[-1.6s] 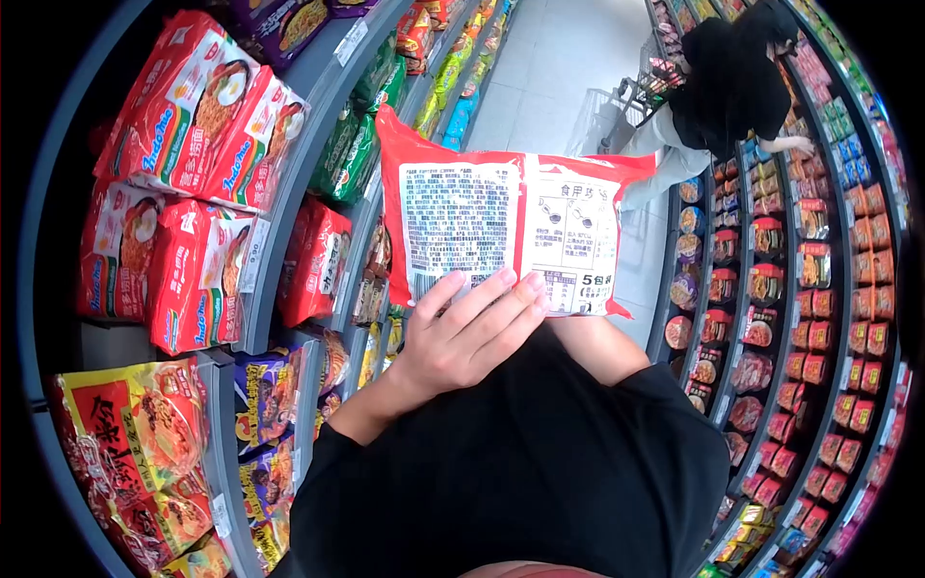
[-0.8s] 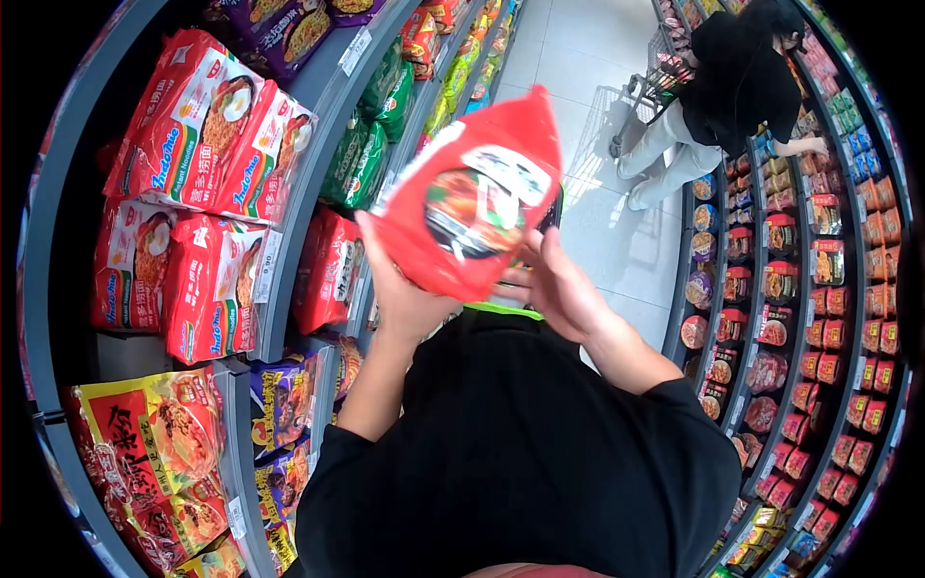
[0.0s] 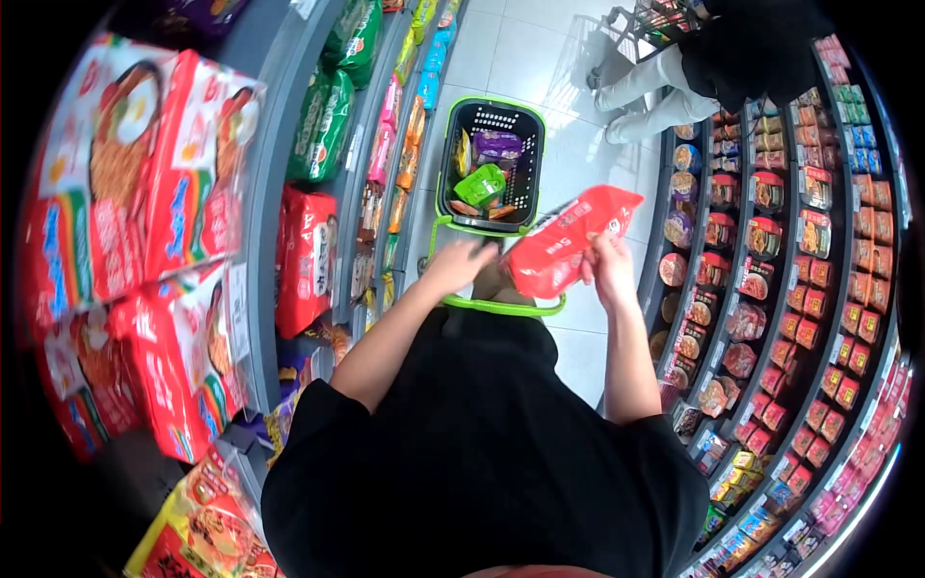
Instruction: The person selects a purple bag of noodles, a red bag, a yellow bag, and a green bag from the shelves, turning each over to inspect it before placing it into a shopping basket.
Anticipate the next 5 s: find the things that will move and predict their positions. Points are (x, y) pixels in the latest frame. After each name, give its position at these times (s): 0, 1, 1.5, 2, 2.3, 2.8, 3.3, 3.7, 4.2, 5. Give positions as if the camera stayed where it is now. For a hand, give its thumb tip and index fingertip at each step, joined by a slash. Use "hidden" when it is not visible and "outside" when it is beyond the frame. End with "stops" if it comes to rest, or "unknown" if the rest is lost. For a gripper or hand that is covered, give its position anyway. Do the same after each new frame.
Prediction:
red noodle multipack: (568, 243) (507, 163) (511, 146) (535, 77) (538, 23) outside outside outside outside outside
black wheeled shopping basket with green handle: (491, 166) (503, 134) (508, 118) (534, 51) (536, 5) outside outside outside outside outside
left hand: (492, 251)/(480, 248) (488, 300)/(460, 295) (487, 251)/(455, 235) (485, 153)/(456, 142) (494, 88)/(474, 82) outside outside outside outside outside
right hand: (589, 230)/(586, 241) (503, 219)/(503, 226) (511, 252)/(529, 259) (507, 159)/(527, 176) (515, 89)/(532, 111) outside/(539, 14) outside outside outside outside

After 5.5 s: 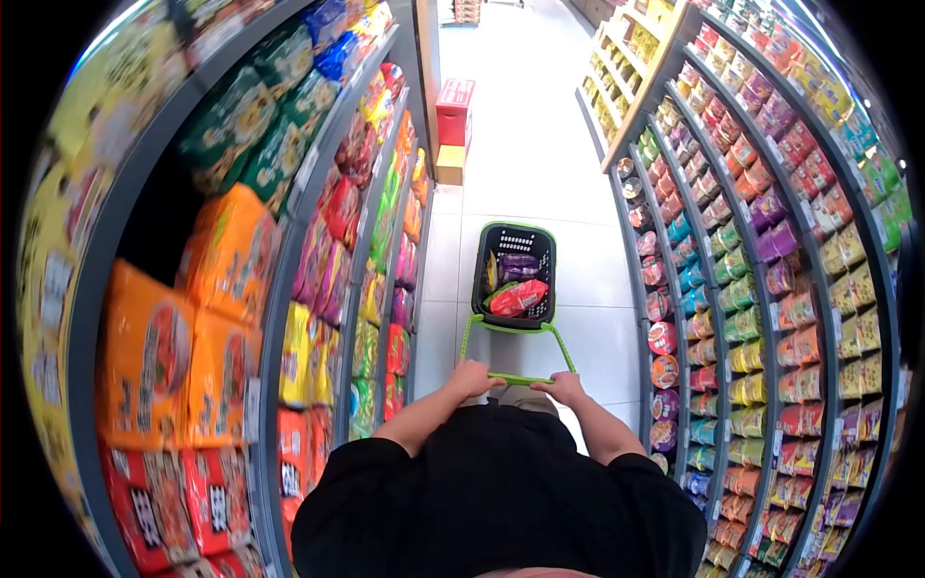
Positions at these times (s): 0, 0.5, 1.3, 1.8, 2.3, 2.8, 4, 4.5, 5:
red noodle multipack: (517, 298) (535, 188) (527, 89) (530, 60) (512, 35) (498, 22) (480, 17) (468, 22) (468, 22)
black wheeled shopping basket with green handle: (515, 276) (532, 172) (525, 80) (526, 54) (508, 31) (496, 19) (476, 15) stops
left hand: (504, 378)/(483, 374) (509, 247)/(494, 250) (519, 118)/(508, 123) (522, 84)/(514, 88) (512, 50)/(505, 54) (489, 31)/(481, 35) (468, 28)/(467, 31) stops
right hand: (532, 383)/(553, 387) (537, 255)/(555, 267) (544, 125)/(558, 136) (546, 86)/(558, 93) (530, 55)/(541, 61) (506, 33)/(514, 38) outside outside outside

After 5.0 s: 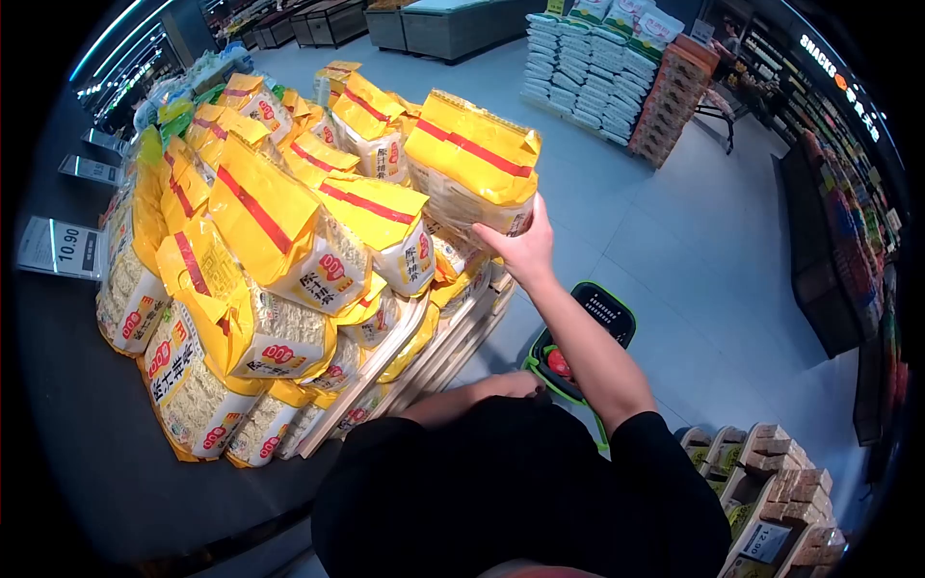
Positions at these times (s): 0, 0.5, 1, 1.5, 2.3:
yellow bag of dried noodles: (474, 166) (627, 311) (607, 338) (600, 341) (601, 346)
left hand: (536, 398)/(538, 390) (546, 291)/(570, 303) (602, 339)/(608, 313) (602, 339)/(604, 315) (600, 352)/(605, 321)
right hand: (480, 225)/(517, 182) (674, 350)/(663, 327) (659, 374)/(659, 354) (655, 377)/(654, 355) (652, 386)/(653, 363)

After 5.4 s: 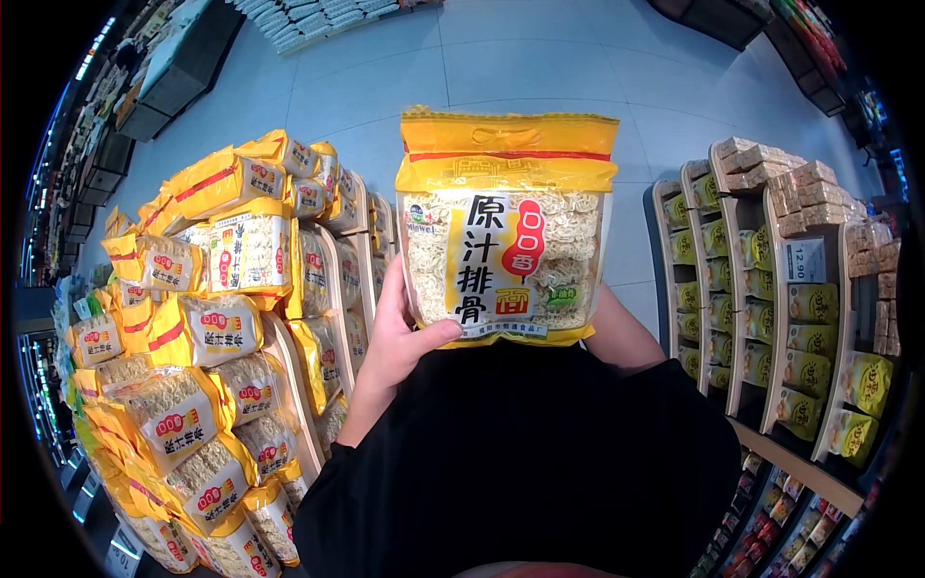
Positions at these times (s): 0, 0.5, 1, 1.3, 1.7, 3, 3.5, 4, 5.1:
red noodle multipack: hidden hidden hidden hidden (494, 214) (494, 214) (494, 214) (491, 206) (520, 238)
black wheeled shopping basket with green handle: hidden hidden hidden (482, 172) (482, 172) (482, 172) (482, 172) (475, 170) (514, 230)
yellow bag of dried noodles: (504, 227) (511, 226) (529, 220) (538, 217) (497, 251) (479, 148) (483, 160) (469, 142) (522, 223)
left hand: (459, 322)/(429, 241) (467, 317)/(436, 239) (486, 283)/(429, 222) (523, 270)/(473, 223) (465, 296)/(440, 264) (499, 268)/(483, 271) (503, 256)/(485, 264) (502, 279)/(488, 277) (569, 363)/(552, 359)

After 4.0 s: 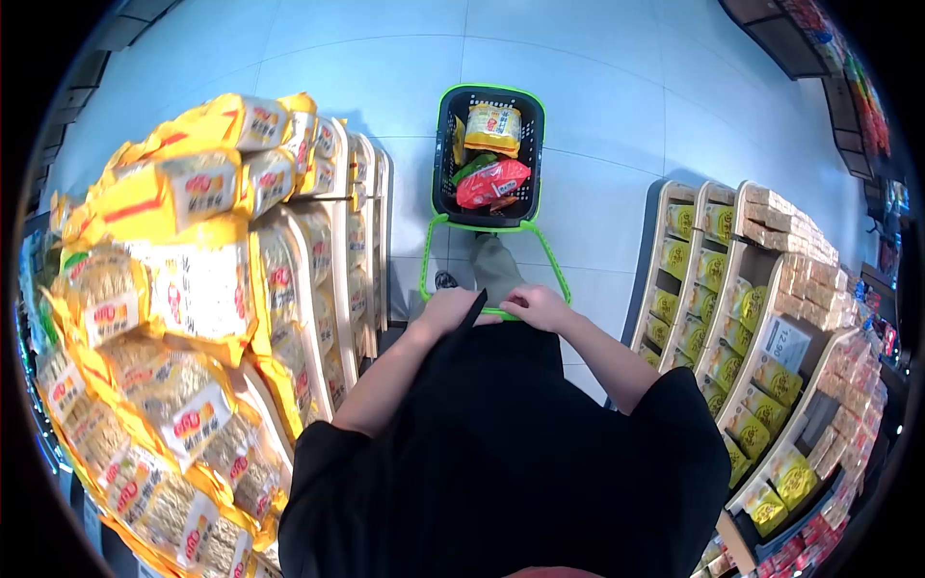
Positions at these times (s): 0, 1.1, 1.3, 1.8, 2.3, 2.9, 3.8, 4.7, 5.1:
red noodle multipack: (493, 184) (525, 252) (528, 281) (523, 358) (539, 428) (548, 494) (491, 554) outside outside
black wheeled shopping basket with green handle: (488, 155) (520, 243) (522, 273) (517, 348) (533, 415) (543, 475) (494, 530) (467, 566) (446, 568)
yellow bag of dried noodles: (493, 129) (550, 310) (550, 348) (525, 429) (542, 482) (551, 527) (493, 564) outside outside
left hand: (497, 317)/(480, 301) (540, 384)/(525, 375) (544, 400)/(528, 390) (538, 451)/(526, 439) (546, 481)/(532, 469) (535, 512)/(528, 505) (481, 548)/(479, 542) (461, 571)/(454, 565) (450, 574)/(444, 568)
right hand: (507, 301)/(510, 296) (555, 376)/(564, 361) (557, 393)/(566, 377) (555, 435)/(561, 425) (560, 472)/(568, 460) (554, 511)/(560, 502) (501, 540)/(506, 535) (470, 569)/(474, 564) (462, 568)/(466, 563)

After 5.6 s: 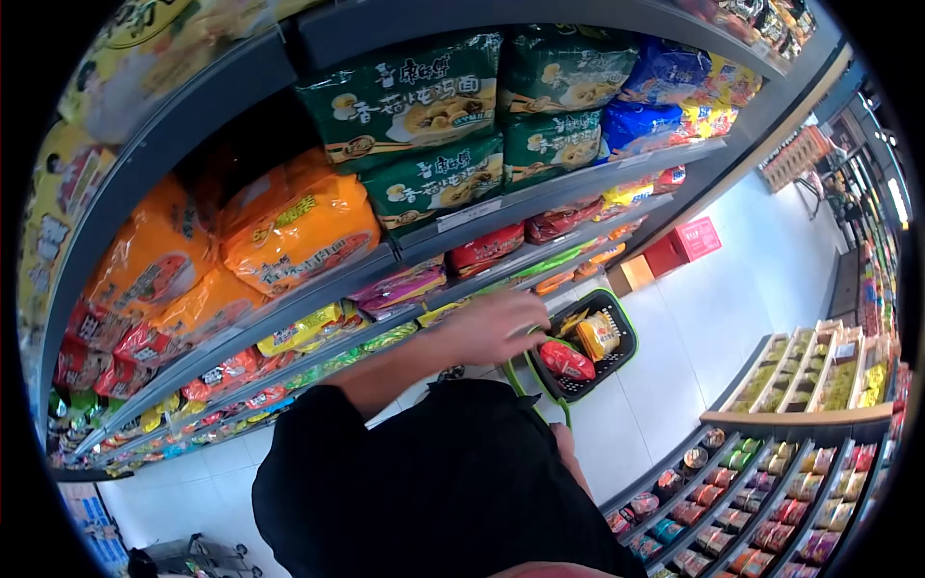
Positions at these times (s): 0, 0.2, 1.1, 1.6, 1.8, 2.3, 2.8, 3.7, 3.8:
red noodle multipack: (567, 360) (569, 385) (569, 385) (569, 385) (569, 385) hidden hidden hidden hidden
dark green noodle multipack: (409, 98) (409, 98) (404, 95) (391, 121) (423, 163) (574, 352) (588, 371) (579, 372) (579, 373)
left hand: (535, 340)/(539, 323) (378, 194)/(324, 154) (375, 119)/(334, 71) (336, 139)/(312, 111) (364, 194)/(339, 154) (542, 355)/(549, 322) (573, 362)/(585, 326) (561, 368)/(573, 328) (561, 369)/(573, 330)
right hand: (546, 424)/(548, 428) (550, 421)/(549, 421) (548, 415)/(548, 424) (546, 399)/(550, 406) (569, 366)/(572, 360) (648, 407)/(626, 357) (657, 421)/(634, 382) unknown

